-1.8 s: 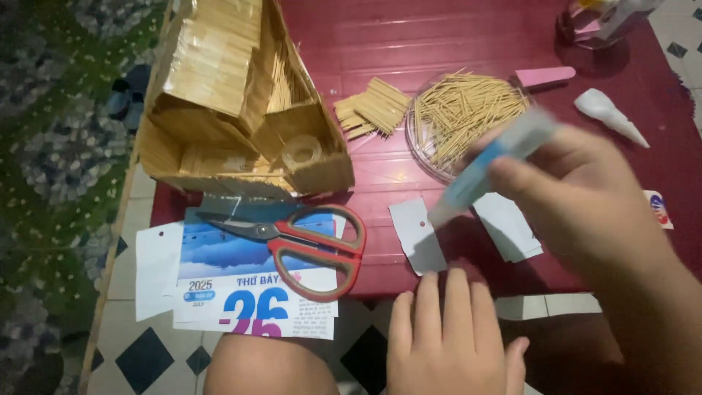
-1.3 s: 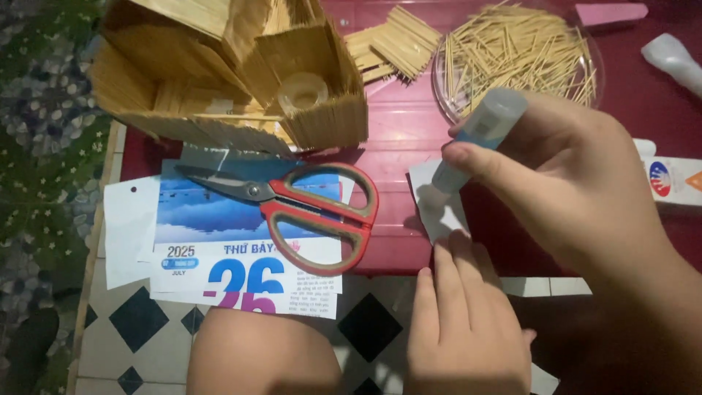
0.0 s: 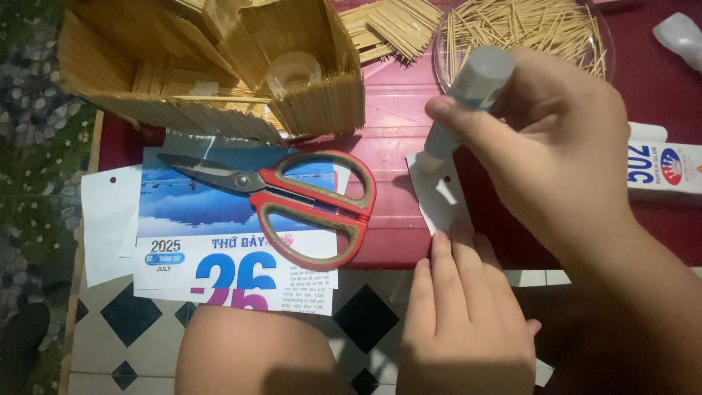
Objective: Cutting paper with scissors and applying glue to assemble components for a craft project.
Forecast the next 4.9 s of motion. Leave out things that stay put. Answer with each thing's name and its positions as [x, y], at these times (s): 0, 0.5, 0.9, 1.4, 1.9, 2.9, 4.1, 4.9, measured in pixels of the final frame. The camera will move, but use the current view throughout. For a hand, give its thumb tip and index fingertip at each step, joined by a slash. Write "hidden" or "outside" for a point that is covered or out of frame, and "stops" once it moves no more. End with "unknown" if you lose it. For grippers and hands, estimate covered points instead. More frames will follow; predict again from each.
clear glue tube with blue label: [463, 105] [529, 100] [541, 110] [542, 119] [564, 118] [596, 133] [603, 131] [575, 133]
small translucent glue applicator tip: [428, 163] [483, 138] [557, 140] [567, 148] [519, 179] [496, 184] [495, 180] [503, 175]
left hand: [530, 322]/[475, 246] [521, 326]/[479, 245] [527, 324]/[478, 242] [527, 328]/[477, 241] [510, 231]/[475, 183] [512, 193]/[496, 161] [519, 202]/[501, 158] [502, 168]/[497, 183]
right hand: [435, 99]/[462, 121] [551, 58]/[551, 102] [557, 71]/[517, 96] [556, 73]/[519, 100] [588, 78]/[572, 127] [592, 109]/[594, 130] [594, 106]/[604, 132] [602, 87]/[553, 121]

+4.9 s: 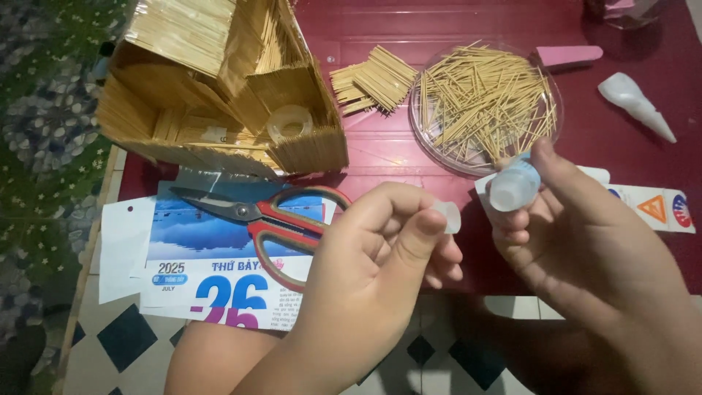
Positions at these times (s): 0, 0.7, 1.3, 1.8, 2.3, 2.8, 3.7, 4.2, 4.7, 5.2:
clear glue tube with blue label: [519, 180] [515, 195] [584, 184] [593, 179] [485, 184] [450, 192] [495, 159] [548, 162] [574, 159] [563, 155]
small translucent glue applicator tip: [445, 217] [440, 223] [433, 242] [419, 233] [375, 188] [374, 184] outside [411, 240] [442, 232] [407, 195]
left hand: [438, 213]/[446, 222] [429, 215]/[444, 228] [420, 243]/[439, 231] [411, 248]/[426, 219] [370, 195]/[383, 175] [368, 196]/[382, 173] outside [422, 260]/[410, 233] [454, 254]/[438, 222] [419, 210]/[403, 186]
right hand: [535, 144]/[502, 168] [526, 152]/[466, 164] [640, 151]/[565, 135] [647, 154]/[579, 136] [467, 182]/[476, 187] [419, 204]/[446, 206] [505, 131]/[520, 158] [560, 142]/[551, 179] [619, 110]/[527, 127] [576, 162]/[602, 92]

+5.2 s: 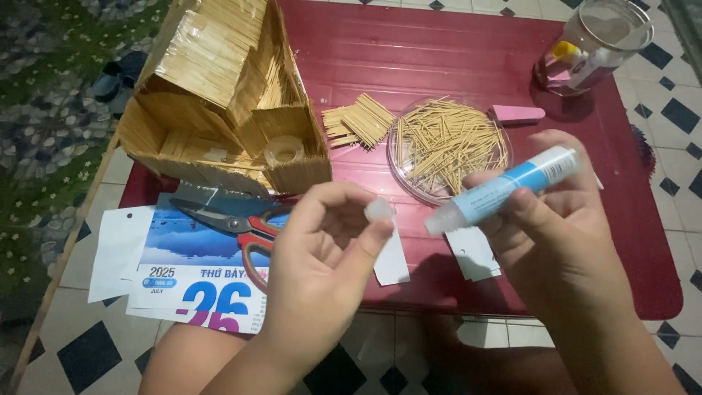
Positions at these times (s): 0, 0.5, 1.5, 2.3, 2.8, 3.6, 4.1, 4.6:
clear glue tube with blue label: [502, 190] [502, 182] [459, 210] [416, 237] [391, 238] [422, 241] [404, 252] [407, 252]
small translucent glue applicator tip: [378, 212] [368, 203] [378, 212] [363, 208] [359, 198] [419, 236] [372, 201] [373, 215]
left hand: [388, 224]/[376, 204] [378, 215]/[366, 193] [388, 230]/[378, 199] [370, 222]/[376, 183] [355, 207]/[364, 174] [406, 246]/[436, 201] [358, 221]/[403, 170] [367, 240]/[421, 217]
right hand: [509, 195]/[530, 145] [507, 211]/[550, 142] [466, 233]/[467, 190] [442, 234]/[429, 275] [426, 238]/[381, 271] [445, 209]/[458, 286] [438, 256]/[394, 303] [434, 269]/[417, 303]

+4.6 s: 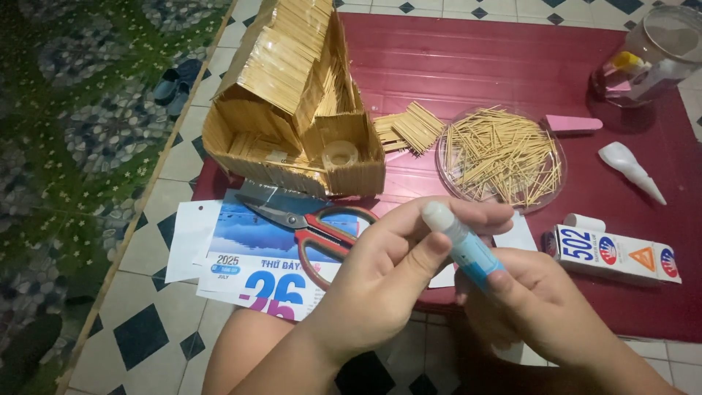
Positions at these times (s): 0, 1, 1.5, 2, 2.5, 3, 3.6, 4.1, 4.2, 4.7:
clear glue tube with blue label: [469, 252] [471, 255] [443, 263] [449, 279] [471, 249] [479, 239] [497, 246] [487, 236] [481, 248] [476, 211]
small translucent glue applicator tip: [437, 215] [425, 219] [408, 221] [405, 233] [445, 218] [460, 210] [482, 214] [497, 211] [494, 204] [462, 158]
white cylindrical glue cap: [587, 224] [587, 224] [587, 224] [587, 224] [587, 224] [620, 188] [648, 193] [621, 193] [613, 203] [620, 202]
left hand: [448, 235]/[490, 218] [438, 229]/[439, 205] [421, 227]/[446, 227] [422, 245]/[451, 236] [496, 249]/[482, 206] [507, 232]/[494, 196] [525, 242]/[517, 209] [523, 240]/[516, 199] [498, 219]/[519, 207] [469, 195]/[496, 187]
right hand: [493, 271]/[468, 305] [473, 281]/[473, 288] [464, 284]/[435, 315] [460, 255]/[439, 331] [605, 204]/[626, 220] [631, 187]/[609, 180] [637, 220]/[673, 169] [612, 205]/[630, 187] [600, 209]/[622, 197] [585, 207]/[576, 205]

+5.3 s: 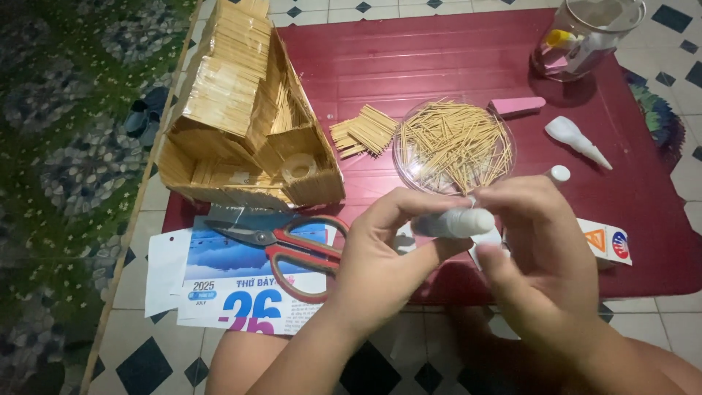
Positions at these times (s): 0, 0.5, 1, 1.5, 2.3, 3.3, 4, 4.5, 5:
clear glue tube with blue label: [448, 224] [454, 228] [452, 242] [442, 240] [431, 228] [438, 228] [437, 225] [433, 221] [439, 229]
small translucent glue applicator tip: [479, 222] [510, 236] [509, 251] [496, 244] [486, 223] [498, 228] [500, 224] hidden hidden
left hand: [469, 236]/[454, 211] [452, 228]/[460, 221] [441, 254]/[469, 232] [431, 260]/[458, 227] [428, 246]/[443, 214] [427, 242]/[448, 217] [424, 238]/[446, 212] [425, 240]/[444, 209] [431, 233]/[461, 216]
right hand: [477, 246]/[484, 199] [484, 227]/[509, 258] [486, 264]/[499, 252] [484, 271]/[488, 236] [480, 244]/[503, 239] [497, 230]/[503, 241] [495, 218]/[491, 232] [525, 216]/[521, 213] [512, 210]/[507, 255]

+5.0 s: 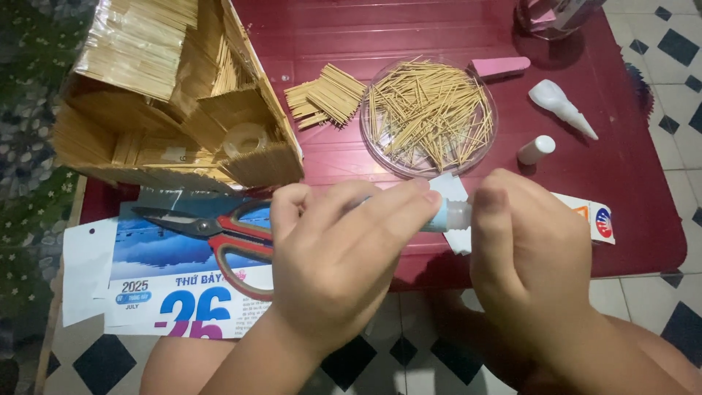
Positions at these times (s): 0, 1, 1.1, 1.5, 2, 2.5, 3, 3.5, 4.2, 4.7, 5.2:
clear glue tube with blue label: [408, 215] [421, 240] [423, 236] [419, 235] [424, 245] [420, 245] [417, 246] [415, 246] [412, 252] [412, 262] [413, 271]
small translucent glue applicator tip: hidden hidden hidden hidden hidden [515, 236] [514, 239] [513, 241] [507, 248] [500, 260] [504, 259]
left hand: [397, 222]/[434, 200] [427, 260]/[450, 233] [425, 258]/[445, 229] [418, 252]/[442, 227] [420, 262]/[441, 236] [414, 262]/[435, 241] [412, 262]/[434, 240] [417, 265]/[435, 242] [418, 274]/[433, 251] [417, 276]/[431, 263] [413, 286]/[434, 273]
right hand: [496, 191]/[487, 242] [507, 247]/[503, 232] [484, 272]/[508, 232] [453, 268]/[500, 228] [454, 278]/[515, 250] [451, 277]/[509, 249] [452, 281]/[502, 251] [451, 280]/[503, 248] [452, 288]/[495, 251] [447, 294]/[498, 272] [452, 305]/[483, 268]

